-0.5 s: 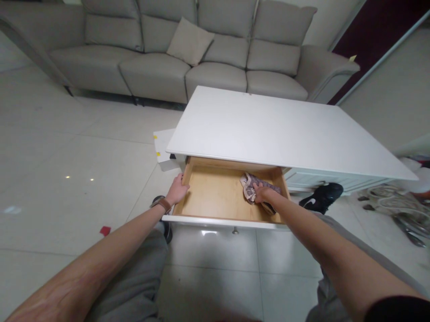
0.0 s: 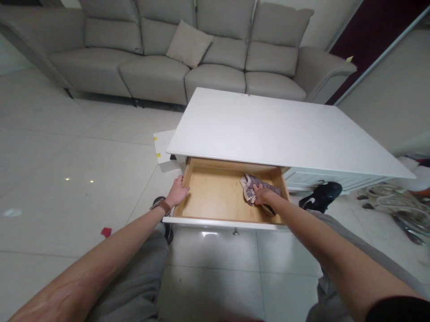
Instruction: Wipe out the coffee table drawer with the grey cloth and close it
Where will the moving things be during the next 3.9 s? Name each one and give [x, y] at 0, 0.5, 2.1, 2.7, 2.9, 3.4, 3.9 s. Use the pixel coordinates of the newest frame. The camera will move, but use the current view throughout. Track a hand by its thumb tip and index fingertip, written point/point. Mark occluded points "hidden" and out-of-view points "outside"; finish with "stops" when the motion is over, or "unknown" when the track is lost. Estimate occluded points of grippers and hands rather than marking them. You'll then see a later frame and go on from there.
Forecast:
grey patterned cloth: [258, 190] [257, 190] [192, 170] [230, 176] [263, 179] [225, 176] [212, 177]
right hand: [257, 205]/[252, 185] [256, 206]/[253, 186] [193, 174]/[185, 167] [240, 182]/[229, 178] [264, 186]/[259, 180] [221, 185]/[220, 184] [214, 182]/[206, 180]

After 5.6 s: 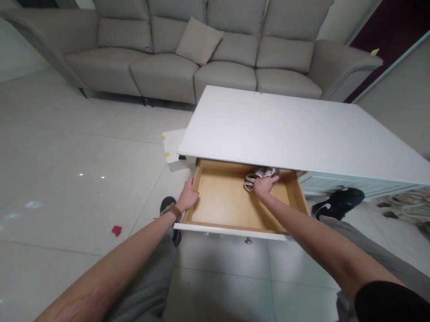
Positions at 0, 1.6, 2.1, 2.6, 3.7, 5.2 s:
grey patterned cloth: hidden [278, 181] [246, 176] [207, 175] [267, 186] [257, 198]

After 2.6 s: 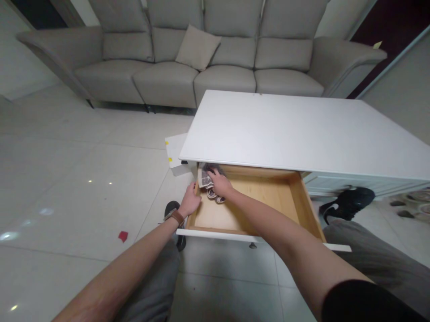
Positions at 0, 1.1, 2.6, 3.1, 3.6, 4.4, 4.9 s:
grey patterned cloth: [210, 178] [271, 188] [261, 200] [263, 194] [304, 198] [291, 191] [290, 193]
right hand: [214, 186]/[206, 173] [277, 205]/[266, 186] [275, 212]/[255, 204] [275, 203]/[265, 196] [316, 204]/[302, 200] [285, 197]/[282, 197] [284, 200]/[283, 199]

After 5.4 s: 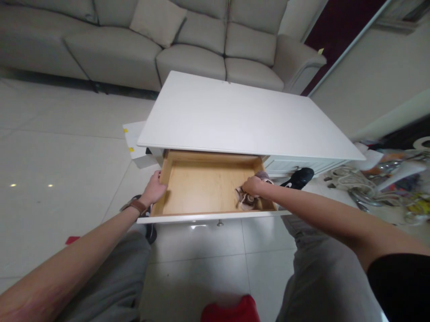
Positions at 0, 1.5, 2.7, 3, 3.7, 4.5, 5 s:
grey patterned cloth: hidden [175, 197] [175, 165] [170, 171] [184, 193] [191, 169] [186, 191]
left hand: [165, 186]/[166, 173] [166, 174]/[166, 175] [164, 172]/[168, 174] unknown

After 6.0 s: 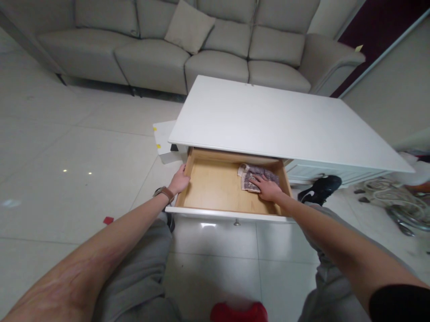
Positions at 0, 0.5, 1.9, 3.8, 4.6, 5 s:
grey patterned cloth: [257, 179] [257, 176] [211, 171] [234, 187] [203, 190] [250, 179]
right hand: [261, 194]/[249, 179] [255, 191]/[246, 174] [212, 183]/[201, 177] [244, 189]/[242, 185] [212, 201]/[204, 202] [257, 186]/[249, 183]

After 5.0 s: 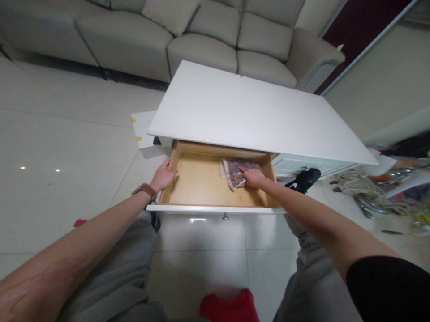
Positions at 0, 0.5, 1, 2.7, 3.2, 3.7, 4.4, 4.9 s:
grey patterned cloth: [238, 174] [260, 172] [263, 185] [177, 200] [221, 202] [258, 203] [188, 200] [277, 197]
right hand: [245, 181]/[237, 178] [260, 173]/[258, 174] [264, 186]/[264, 189] [183, 204]/[178, 207] unknown

